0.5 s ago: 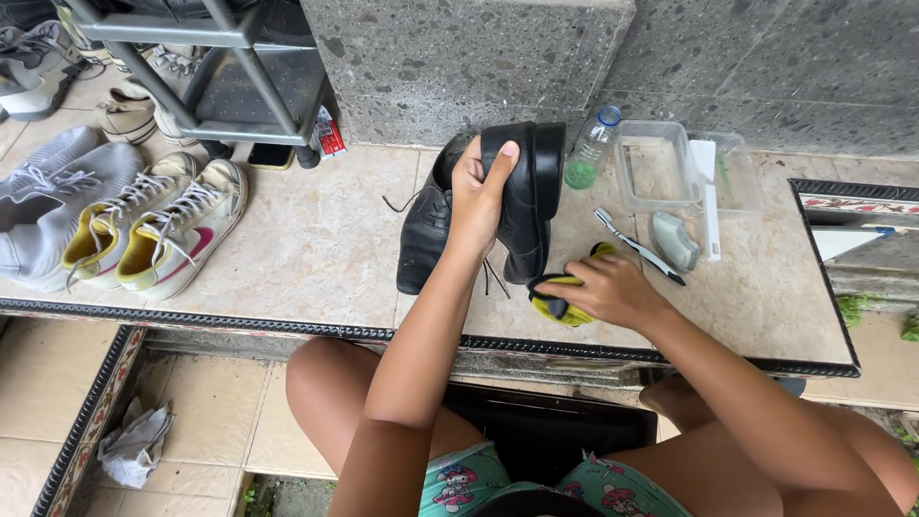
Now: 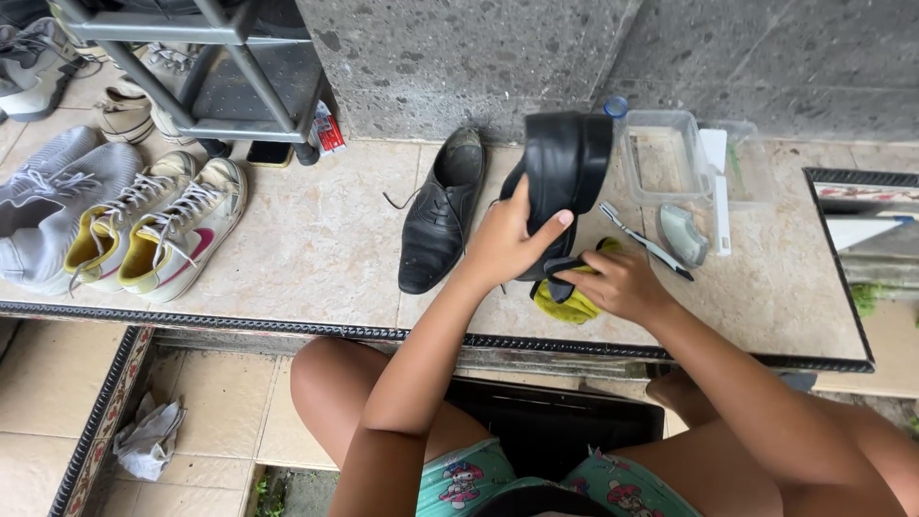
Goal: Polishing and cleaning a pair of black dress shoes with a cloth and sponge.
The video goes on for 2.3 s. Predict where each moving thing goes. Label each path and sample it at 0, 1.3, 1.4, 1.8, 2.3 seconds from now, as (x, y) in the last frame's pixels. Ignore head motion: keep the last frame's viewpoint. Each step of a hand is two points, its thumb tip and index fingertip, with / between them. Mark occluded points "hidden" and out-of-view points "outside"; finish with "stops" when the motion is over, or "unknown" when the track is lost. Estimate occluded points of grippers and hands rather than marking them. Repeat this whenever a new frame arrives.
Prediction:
black leather dress shoe: (551, 190) (515, 280) (514, 283) (512, 280) (516, 289)
yellow and black cloth: (570, 296) (584, 266) (569, 283) (578, 280) (584, 266)
left hand: (574, 217)/(528, 173) (512, 233)/(523, 229) (507, 239)/(521, 230) (508, 251)/(522, 226) (502, 259)/(521, 228)
right hand: (575, 277)/(563, 273) (555, 296)/(534, 299) (567, 257)/(541, 243) (563, 271)/(543, 251) (567, 274)/(533, 267)

